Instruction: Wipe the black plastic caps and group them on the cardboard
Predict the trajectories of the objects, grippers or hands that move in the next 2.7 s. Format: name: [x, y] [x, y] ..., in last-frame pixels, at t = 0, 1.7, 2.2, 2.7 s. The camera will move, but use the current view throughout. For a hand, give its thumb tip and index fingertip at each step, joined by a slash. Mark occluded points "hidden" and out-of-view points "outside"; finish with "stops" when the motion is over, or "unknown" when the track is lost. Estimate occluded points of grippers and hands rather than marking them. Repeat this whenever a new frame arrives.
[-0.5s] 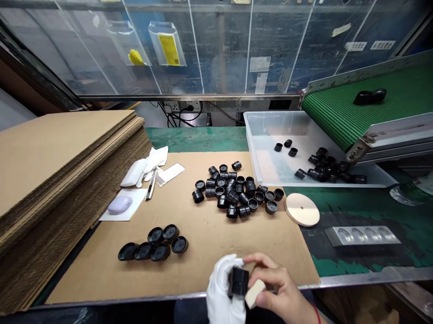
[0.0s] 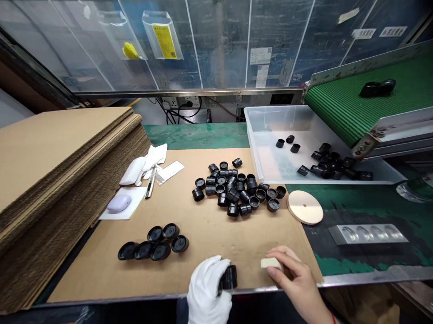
cream wedge-shaped wiping pad: [270, 264] [224, 296] [231, 294] [258, 272]
right hand: [268, 268]/[264, 263] [233, 293]/[229, 293] [235, 293]/[230, 293] [254, 275]/[247, 272]

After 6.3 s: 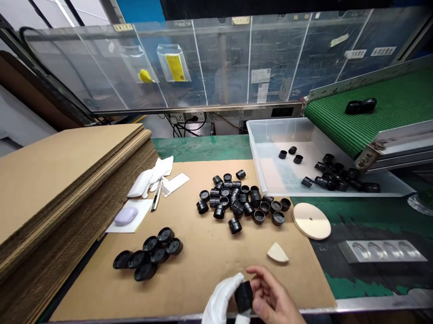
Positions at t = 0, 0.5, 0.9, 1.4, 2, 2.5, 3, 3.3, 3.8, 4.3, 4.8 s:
cream wedge-shaped wiping pad: [277, 253] [277, 253] [274, 259] [266, 280] [267, 278] [253, 300] [237, 309] [255, 297] [251, 302] [232, 312] [260, 302]
black plastic cap: [244, 296] [241, 302] [242, 293] [241, 292] [241, 291] [242, 290] [241, 286] [242, 291] [243, 292] [237, 291] [243, 292]
right hand: [252, 308]/[243, 276] [249, 320]/[242, 292] [278, 267]/[270, 251] [272, 272]/[258, 269] [272, 275]/[260, 266] [261, 299]/[249, 299] [250, 307]/[240, 306] [267, 295]/[260, 297] [250, 298]/[244, 301] [246, 315]/[236, 313] [264, 298]/[256, 303]

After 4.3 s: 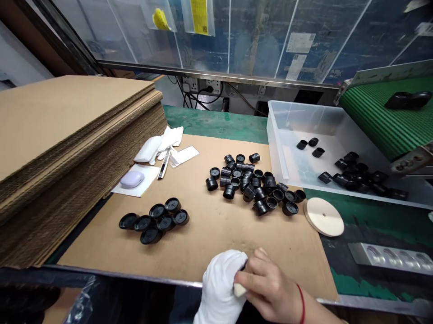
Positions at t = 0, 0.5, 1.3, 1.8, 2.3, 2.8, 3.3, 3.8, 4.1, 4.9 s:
cream wedge-shaped wiping pad: [239, 289] [266, 285] [256, 273] [260, 270] [271, 270] [250, 270] [261, 276] [247, 285] [278, 271] [260, 278]
left hand: [246, 275]/[243, 261] [238, 269]/[244, 259] [225, 272]/[231, 257] [234, 270]/[238, 260] [239, 269]/[245, 257] [239, 269]/[245, 259] [241, 270]/[245, 261] unknown
right hand: [252, 294]/[241, 290] [269, 281]/[260, 283] [255, 276]/[248, 271] [263, 276]/[255, 269] [271, 273]/[262, 266] [260, 269]/[249, 271] [257, 276]/[248, 277] [254, 282]/[244, 283] [277, 271]/[270, 269] [261, 278]/[252, 274]

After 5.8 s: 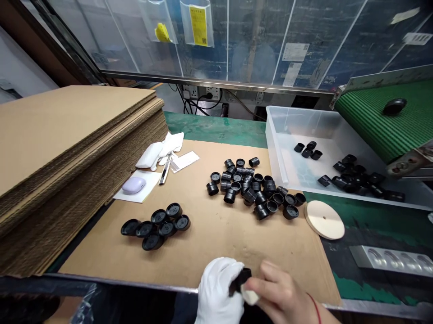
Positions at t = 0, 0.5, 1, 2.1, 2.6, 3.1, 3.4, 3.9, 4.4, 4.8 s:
cream wedge-shaped wiping pad: [250, 295] [242, 296] [241, 276] [242, 273] [285, 245] [285, 245] [285, 245] [285, 245] [285, 245] [280, 246]
black plastic cap: [241, 281] [238, 278] [232, 281] [232, 279] [250, 288] [242, 268] [212, 258] [166, 244] stops
black plastic cap: [261, 212] [261, 212] [261, 212] [261, 212] [261, 212] [261, 212] [261, 212] [253, 209] [250, 277] [249, 268]
left hand: [242, 281]/[239, 269] [239, 281]/[238, 269] [230, 274]/[232, 267] [226, 273]/[230, 265] [237, 278]/[236, 268] unknown
right hand: [249, 295]/[240, 296] [251, 294]/[241, 292] [250, 277]/[241, 275] [246, 275]/[240, 274] [253, 287]/[248, 256] [242, 287]/[233, 258] [248, 240]/[237, 221] [253, 214]/[248, 214] [276, 253]/[265, 262] [278, 252]/[271, 236]

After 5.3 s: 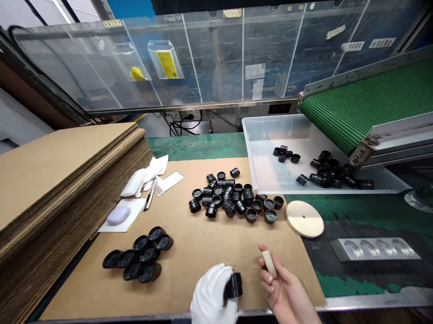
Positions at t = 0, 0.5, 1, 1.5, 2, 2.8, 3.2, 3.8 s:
cream wedge-shaped wiping pad: [269, 264] [266, 264] [262, 281] [261, 270] [249, 276] [226, 296] [234, 293] [231, 292]
black plastic cap: [233, 285] [234, 286] [233, 287] [232, 285] [234, 287] [227, 302] [231, 300] [229, 298]
left hand: [227, 285]/[228, 272] [227, 287]/[229, 273] [228, 286]/[229, 273] [227, 287]/[225, 272] [224, 290]/[226, 277] [229, 293]/[236, 285] [229, 292]/[235, 278] [227, 291]/[234, 277]
right hand: [271, 256]/[262, 248] [270, 257]/[260, 257] [266, 292]/[258, 276] [264, 278]/[257, 267] [252, 280]/[247, 272] [238, 291]/[227, 293] [237, 295]/[232, 295] [240, 292]/[236, 291]

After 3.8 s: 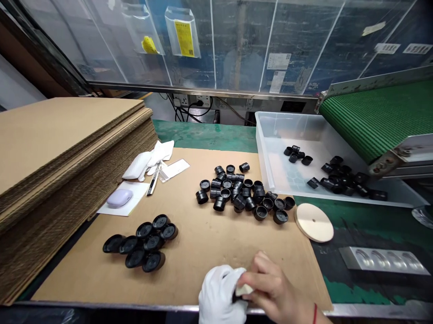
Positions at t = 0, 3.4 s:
cream wedge-shaped wiping pad: [244, 290] [267, 280]
right hand: [252, 291]/[245, 288] [269, 285]/[262, 288]

